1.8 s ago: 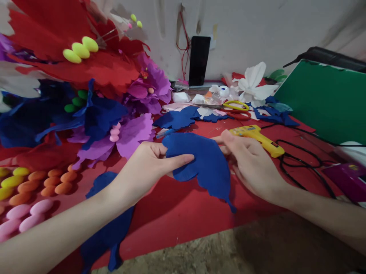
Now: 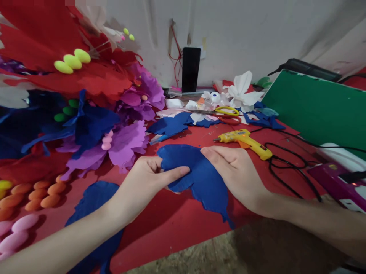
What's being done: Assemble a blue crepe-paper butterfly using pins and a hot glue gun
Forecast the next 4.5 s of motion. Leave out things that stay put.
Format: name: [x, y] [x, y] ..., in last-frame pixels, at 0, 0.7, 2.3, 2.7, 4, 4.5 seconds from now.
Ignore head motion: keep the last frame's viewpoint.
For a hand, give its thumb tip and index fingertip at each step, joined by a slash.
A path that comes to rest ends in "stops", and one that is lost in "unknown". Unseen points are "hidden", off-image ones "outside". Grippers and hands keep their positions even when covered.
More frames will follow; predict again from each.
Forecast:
blue crepe-paper butterfly wing: [198, 175] [190, 162] [166, 130] [174, 138] [179, 147] [182, 172]
scissors with red and yellow handles: [219, 113] [216, 112] [226, 165] [224, 177] [225, 181] [238, 98]
left hand: [191, 171]/[184, 181] [186, 158]/[175, 168] [157, 131]/[139, 141] [163, 141]/[141, 154] [169, 147]/[159, 156] [177, 169]/[168, 179]
right hand: [192, 149]/[200, 173] [216, 117]/[216, 111] [227, 188]/[234, 214] [217, 186]/[215, 219] [221, 198]/[206, 229] [221, 104]/[221, 115]

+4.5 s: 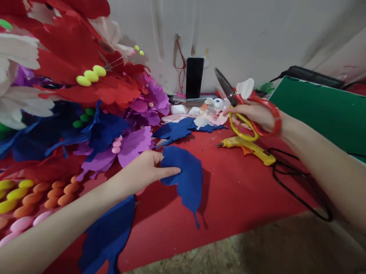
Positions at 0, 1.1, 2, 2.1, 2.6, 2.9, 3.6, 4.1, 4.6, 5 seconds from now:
blue crepe-paper butterfly wing: [186, 175] [195, 189] [195, 191] [194, 188] [190, 187] [190, 188] [191, 200] [197, 203] [186, 209] [185, 212]
blue crepe-paper butterfly wing: hidden [177, 172] [173, 137] stops
scissors with red and yellow handles: [240, 104] [226, 118] hidden hidden hidden [230, 122] stops
thin silver wire: hidden hidden hidden hidden hidden hidden [170, 17] [215, 171] [207, 172] [207, 171]
left hand: [181, 172]/[173, 181] [181, 149]/[180, 158] [181, 191]/[192, 185] [186, 211]/[192, 205] [187, 210]/[190, 202] [185, 209]/[190, 202] [193, 227]/[194, 209] [178, 211]/[179, 220] [168, 194]/[170, 201] [170, 199]/[169, 199]
right hand: [224, 111]/[224, 121] [224, 117]/[227, 112] [209, 127]/[203, 130] [203, 106]/[201, 108] [187, 106]/[188, 100] [190, 103]/[192, 98] [182, 31]/[174, 34] [193, 182]/[185, 190] [184, 190]/[178, 197] [183, 193]/[178, 197]

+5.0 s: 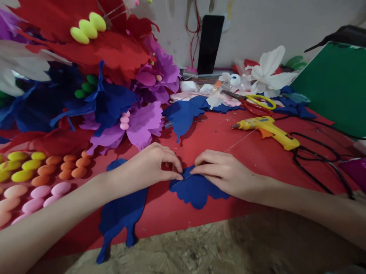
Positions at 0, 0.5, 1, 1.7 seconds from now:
blue crepe-paper butterfly wing: [197, 190] [202, 185] stops
thin silver wire: [223, 151] [216, 157] [209, 163] [212, 161]
right hand: [197, 171]/[190, 176] [206, 161]/[202, 168] [211, 157]/[209, 163] [211, 157]/[211, 165]

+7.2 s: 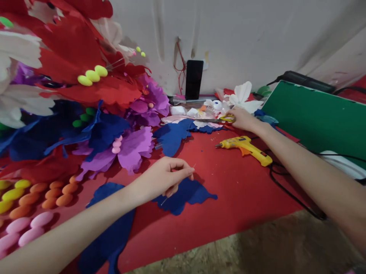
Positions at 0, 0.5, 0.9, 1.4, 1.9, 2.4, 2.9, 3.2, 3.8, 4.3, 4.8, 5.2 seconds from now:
blue crepe-paper butterfly wing: [186, 196] [174, 193] [197, 205] [197, 199] stops
thin silver wire: [174, 190] [160, 185] [183, 202] [190, 196] [189, 200] [191, 199] [188, 203] [189, 203] [190, 201] stops
left hand: [196, 169]/[191, 182] [182, 165]/[183, 161] [192, 185]/[192, 188] [187, 223]/[194, 171] [187, 231]/[198, 174] [190, 230]/[197, 174] [192, 235]/[200, 179] [189, 238]/[199, 176] [186, 231]/[199, 176] [190, 231]/[199, 177] [191, 232]/[195, 184] [189, 230]/[196, 183]
right hand: [220, 120]/[221, 115] [190, 230]/[174, 204] [223, 195]/[204, 214] [219, 202]/[205, 208] [215, 209]/[201, 213] [215, 210]/[200, 213] [213, 211]/[200, 213] [213, 211]/[200, 213] stops

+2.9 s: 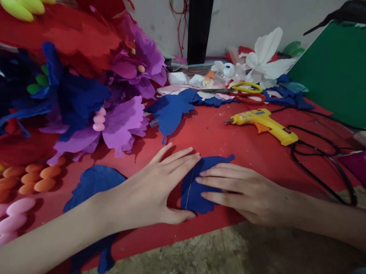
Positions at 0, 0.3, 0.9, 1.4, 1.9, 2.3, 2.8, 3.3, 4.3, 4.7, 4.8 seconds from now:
yellow hot glue gun: [262, 122] [262, 122] [262, 122] [262, 122] [262, 122] [262, 122] [262, 122] [262, 122] [262, 122] [262, 119] [266, 111]
left hand: [193, 221]/[204, 161] [189, 224]/[203, 157] [187, 217]/[202, 157] [191, 217]/[203, 159] [192, 217]/[197, 166] [191, 215]/[198, 166] [195, 214]/[200, 165] [192, 217]/[198, 165] [193, 217]/[197, 165] [192, 216]/[201, 159] [192, 214]/[201, 156]
right hand: [220, 200]/[202, 199] [221, 200]/[203, 199] [222, 203]/[203, 201] [222, 202]/[203, 201] [221, 204]/[204, 200] [222, 203]/[205, 201] [222, 202]/[205, 200] [223, 202]/[204, 200] [276, 120]/[266, 113] [268, 128]/[266, 122] [273, 125]/[271, 115]

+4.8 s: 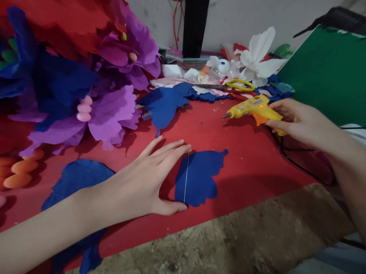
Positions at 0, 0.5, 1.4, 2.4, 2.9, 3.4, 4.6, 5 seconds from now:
yellow hot glue gun: [257, 108] [218, 137] [204, 159] [211, 147] [215, 141] [219, 152] [204, 156] [205, 159]
right hand: [263, 121]/[261, 112] [232, 161]/[244, 125] [232, 162]/[242, 164] [238, 150]/[244, 146] [235, 145]/[241, 131] [231, 169]/[256, 153] [222, 166]/[254, 159] [225, 169]/[253, 161]

